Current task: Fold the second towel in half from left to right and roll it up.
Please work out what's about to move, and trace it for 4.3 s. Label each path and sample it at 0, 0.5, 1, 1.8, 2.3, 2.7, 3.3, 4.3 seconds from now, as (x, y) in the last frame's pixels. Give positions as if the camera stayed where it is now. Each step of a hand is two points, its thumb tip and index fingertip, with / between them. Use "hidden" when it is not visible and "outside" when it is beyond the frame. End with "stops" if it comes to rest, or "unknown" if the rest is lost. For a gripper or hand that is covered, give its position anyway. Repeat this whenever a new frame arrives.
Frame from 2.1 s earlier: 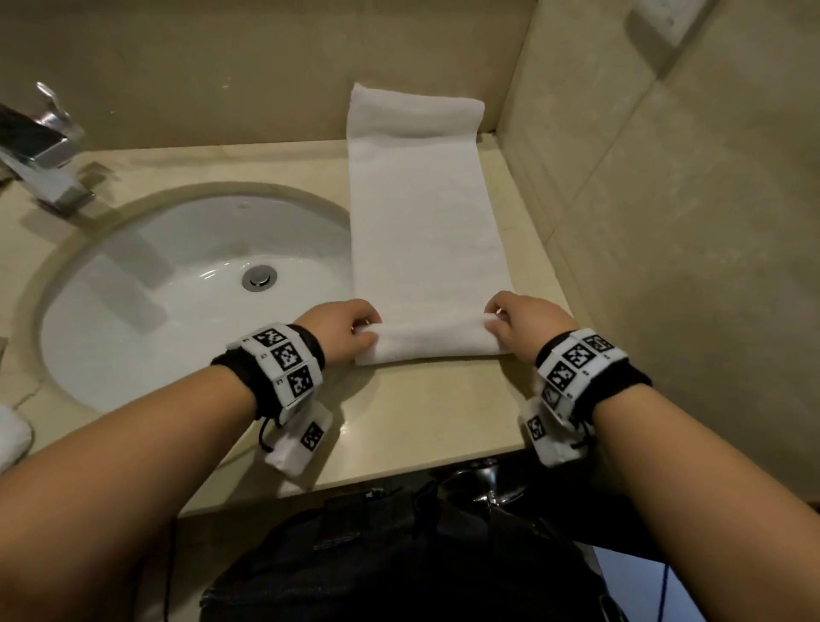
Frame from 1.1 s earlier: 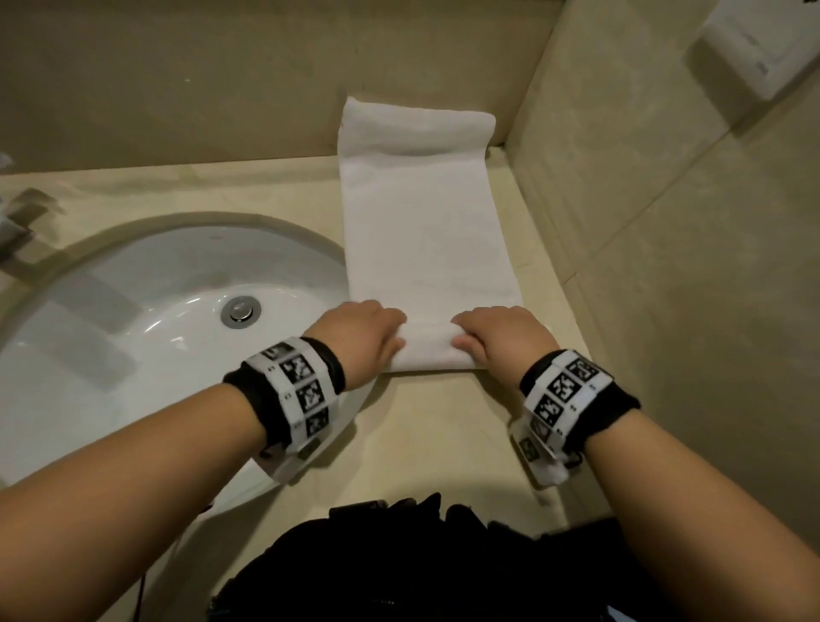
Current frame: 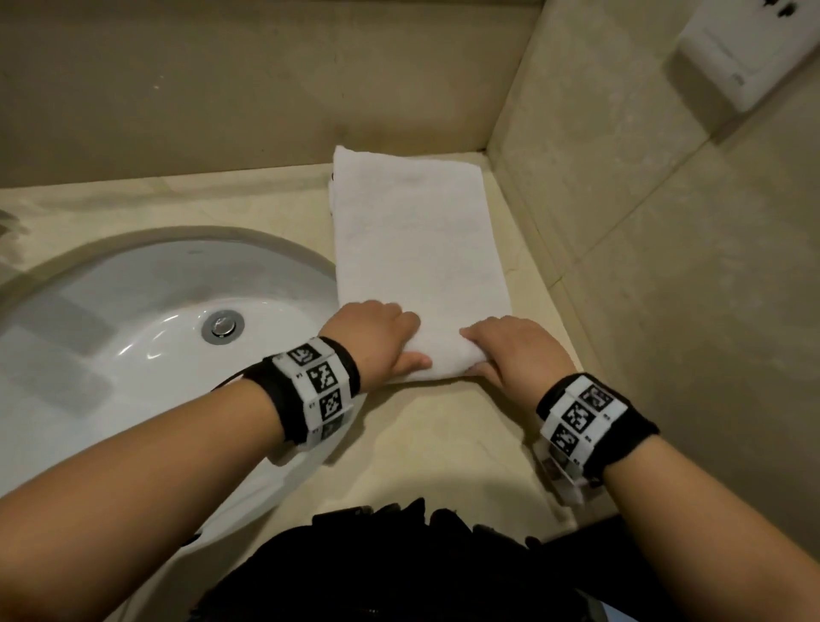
white towel: (418, 272) (424, 291) (424, 294) (431, 314) (429, 329) (429, 328) (423, 311) (427, 302)
left hand: (428, 361)/(410, 325) (428, 382)/(422, 347) (429, 356)/(410, 326) (415, 358)/(409, 311) (415, 357)/(421, 304) (399, 349)/(422, 275) (398, 323)/(413, 261) (385, 355)/(409, 262)
right hand: (461, 370)/(464, 338) (455, 374)/(454, 342) (447, 365)/(452, 330) (445, 346)/(453, 305) (441, 317)/(447, 300) (429, 315)/(439, 305) (433, 313)/(439, 266) (450, 327)/(446, 282)

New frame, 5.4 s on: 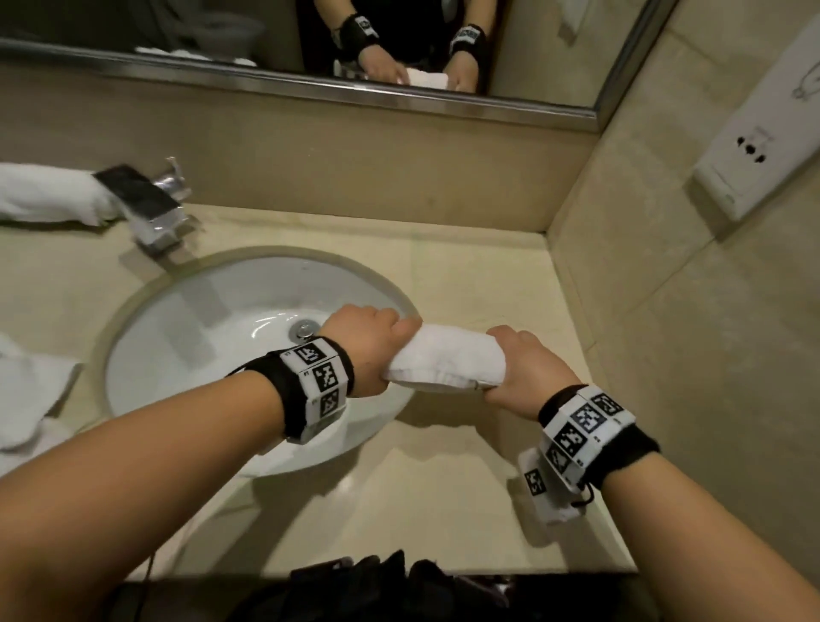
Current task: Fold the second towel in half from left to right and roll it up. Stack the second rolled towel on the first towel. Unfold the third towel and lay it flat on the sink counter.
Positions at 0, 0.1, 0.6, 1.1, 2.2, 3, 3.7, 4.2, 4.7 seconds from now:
white towel: (439, 355) (407, 351) (119, 278) (27, 238) (53, 223) stops
white towel: (28, 400) (28, 400) (28, 400) (28, 400) outside outside outside (349, 472) (490, 480)
left hand: (387, 369)/(414, 319) (349, 369)/(374, 317) (19, 290)/(44, 241) outside outside outside outside (269, 412)/(292, 410) (440, 545)/(482, 473)
right hand: (485, 392)/(485, 342) (453, 390)/(451, 336) (147, 303)/(148, 254) (47, 247)/(62, 210) outside outside outside (345, 410)/(356, 412) (508, 519)/(524, 428)

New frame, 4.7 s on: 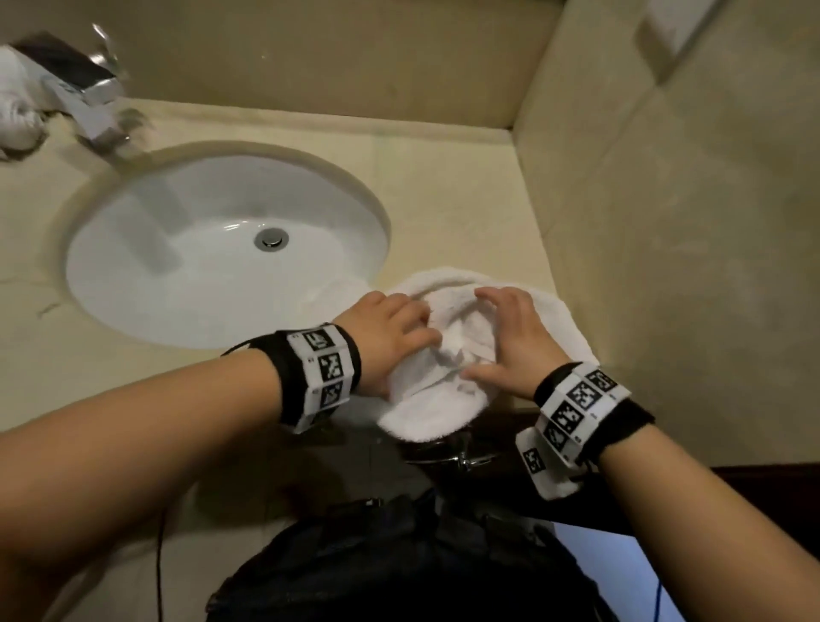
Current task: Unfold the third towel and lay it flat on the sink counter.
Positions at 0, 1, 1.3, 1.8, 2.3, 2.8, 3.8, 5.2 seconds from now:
white towel: (451, 353) (420, 274) (422, 227) (408, 269) (406, 261) (412, 267) (425, 250) (402, 307)
left hand: (400, 393)/(438, 332) (273, 150)/(288, 150) (287, 9)/(325, 38) (325, 122)/(319, 141) (318, 127)/(306, 111) (355, 335)/(363, 327) (401, 301)/(417, 289) (267, 404)/(269, 398)
right hand: (462, 370)/(478, 293) (588, 111)/(578, 101) (572, 4)/(573, 14) (492, 207)/(500, 207) (485, 184)/(488, 190) (390, 380)/(399, 357) (517, 341)/(521, 334) (496, 377)/(498, 358)

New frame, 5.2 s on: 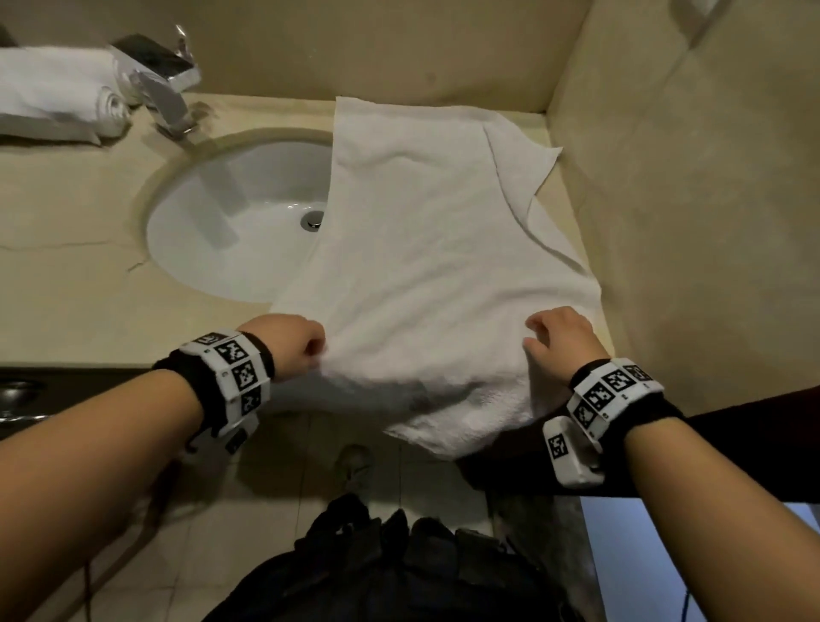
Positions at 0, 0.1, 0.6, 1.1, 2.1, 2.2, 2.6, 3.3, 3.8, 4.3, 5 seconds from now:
white towel: (438, 276) (428, 276) (416, 264) (409, 236) (421, 225) (419, 229) (414, 244) (431, 271) (425, 268) (394, 247) (382, 246)
left hand: (317, 352)/(318, 349) (316, 352)/(316, 347) (342, 173)/(321, 173) (302, 142)/(304, 148) (327, 127)/(327, 132) (323, 130)/(321, 135) (310, 135)/(308, 143) (299, 352)/(307, 336) (280, 348)/(303, 335) (308, 319)/(317, 316) (318, 294)/(329, 293)
right hand: (527, 339)/(530, 323) (519, 318)/(519, 310) (514, 196)/(531, 198) (550, 148)/(542, 151) (538, 170)/(533, 171) (534, 166)/(534, 169) (520, 157)/(521, 158) (558, 355)/(562, 358) (501, 342)/(498, 341) (289, 347)/(305, 346) (416, 363)/(418, 365)

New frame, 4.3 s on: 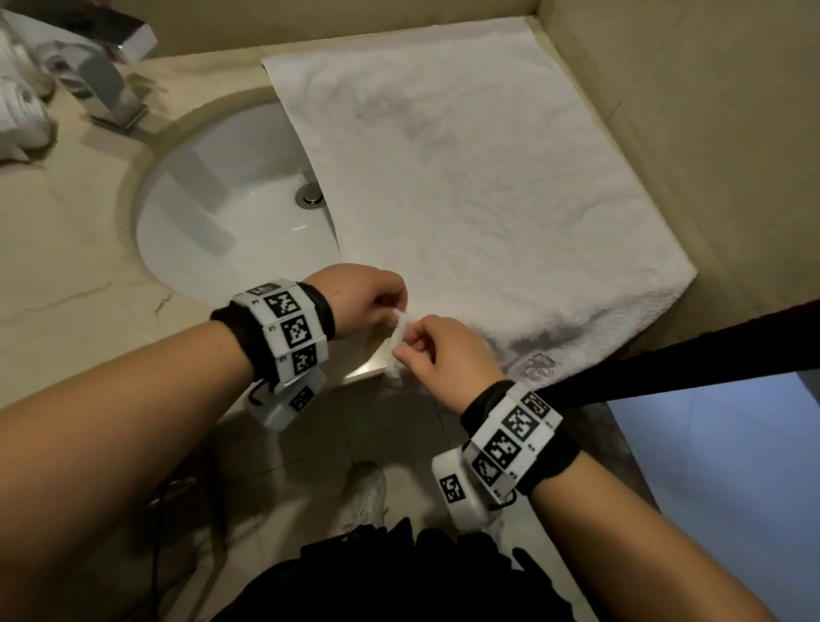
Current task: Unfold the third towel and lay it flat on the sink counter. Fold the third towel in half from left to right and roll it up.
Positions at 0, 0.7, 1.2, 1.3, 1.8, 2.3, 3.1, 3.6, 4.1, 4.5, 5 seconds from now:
white towel: (480, 205) (465, 208) (490, 213) (502, 205) (564, 198) (518, 159) (507, 106) (514, 154) (505, 136) (504, 138) (493, 145)
left hand: (399, 311)/(402, 304) (399, 280)/(403, 275) (414, 243)/(419, 244) (441, 224)/(444, 226) (596, 151)/(592, 155) (508, 161)/(521, 160) (358, 45)/(379, 53) (416, 44)/(401, 39) (424, 28)/(405, 41) (429, 20)/(423, 35) (401, 31)/(392, 38)
right hand: (394, 347)/(404, 340) (547, 326)/(541, 326) (575, 391)/(580, 405) (597, 386)/(600, 398) (762, 325)/(759, 325) (578, 199)/(574, 188) (437, 99)/(435, 97) (553, 74)/(557, 86) (544, 36)/(542, 50) (541, 40)/(548, 52) (521, 43)/(523, 40)

